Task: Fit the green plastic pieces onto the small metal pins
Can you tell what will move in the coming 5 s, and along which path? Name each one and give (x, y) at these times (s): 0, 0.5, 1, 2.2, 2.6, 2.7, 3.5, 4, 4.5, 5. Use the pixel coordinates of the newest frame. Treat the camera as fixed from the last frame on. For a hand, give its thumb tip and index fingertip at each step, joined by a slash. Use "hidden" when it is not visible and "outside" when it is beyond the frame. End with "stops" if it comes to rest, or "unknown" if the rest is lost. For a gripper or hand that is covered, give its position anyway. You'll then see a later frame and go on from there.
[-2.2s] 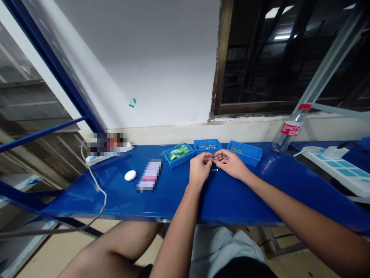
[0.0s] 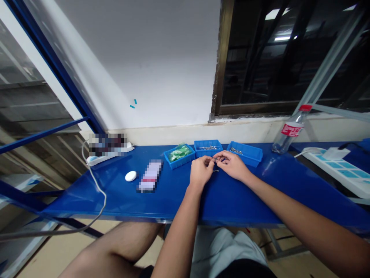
small metal pin: (216, 171) (216, 171) (216, 171) (216, 170) (213, 162) (214, 161) stops
left hand: (214, 161)/(216, 161) (212, 163)/(216, 160) (211, 161)/(214, 158) (217, 170)/(219, 169) (213, 164)/(215, 159) (213, 164)/(216, 158) (212, 163)/(216, 156) (217, 159)/(218, 160) (211, 163)/(215, 159) (215, 159)/(216, 162)
right hand: (216, 161)/(214, 159) (215, 160)/(215, 158) (216, 159)/(216, 156) (224, 153)/(222, 154) (216, 159)/(215, 158) (215, 159)/(214, 157) (215, 166)/(215, 159) (217, 161)/(215, 157) (215, 161)/(215, 159) (217, 162)/(214, 160)

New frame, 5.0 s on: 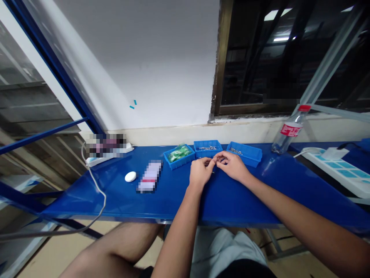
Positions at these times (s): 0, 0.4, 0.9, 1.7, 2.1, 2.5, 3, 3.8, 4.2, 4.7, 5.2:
left hand: (215, 159)/(216, 162) (211, 164)/(214, 160) (215, 159)/(216, 162) (214, 159)/(215, 159) (212, 162)/(215, 159) (211, 162)/(215, 159) (212, 162)/(214, 159) (213, 160)/(210, 150) (221, 171)/(216, 164) (208, 167)/(211, 162) (205, 166)/(209, 161)
right hand: (217, 162)/(214, 160) (215, 161)/(214, 159) (217, 161)/(214, 159) (216, 161)/(215, 158) (216, 161)/(214, 160) (214, 163)/(214, 159) (215, 162)/(214, 160) (216, 161)/(216, 154) (235, 151)/(232, 149) (215, 164)/(209, 161) (215, 159)/(207, 157)

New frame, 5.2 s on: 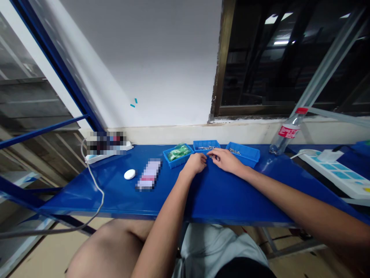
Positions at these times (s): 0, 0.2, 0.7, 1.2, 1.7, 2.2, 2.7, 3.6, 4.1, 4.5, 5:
left hand: (204, 166)/(208, 161) (209, 165)/(207, 158) (208, 159)/(209, 156) (207, 160)/(211, 156) (208, 159)/(211, 157) (211, 158)/(212, 158) (206, 163)/(210, 155) (208, 162)/(210, 159) (207, 159)/(209, 153) (208, 164)/(207, 161) (205, 163)/(208, 158)
right hand: (213, 158)/(205, 156) (212, 156)/(207, 155) (210, 158)/(210, 155) (210, 158)/(210, 158) (211, 159)/(210, 158) (212, 160)/(209, 159) (209, 161)/(209, 159) (210, 159)/(210, 157) (210, 161)/(210, 157) (225, 150)/(222, 148) (215, 157)/(213, 156)

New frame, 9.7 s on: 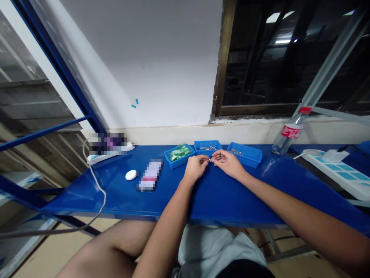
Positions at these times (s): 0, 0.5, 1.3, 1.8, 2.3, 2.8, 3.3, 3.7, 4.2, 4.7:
left hand: (207, 162)/(211, 160) (209, 160)/(211, 158) (204, 163)/(207, 160) (205, 164)/(209, 162) (205, 164)/(209, 164) (207, 157)/(208, 154) (209, 161)/(209, 150) (209, 160)/(210, 150) (210, 157)/(210, 153) (213, 159)/(213, 157)
right hand: (211, 160)/(213, 157) (212, 161)/(214, 157) (222, 153)/(220, 151) (211, 164)/(205, 161) (211, 165)/(208, 165) (216, 160)/(209, 155) (211, 161)/(210, 159) (212, 158)/(211, 160) (213, 159)/(212, 160) (212, 161)/(212, 164)

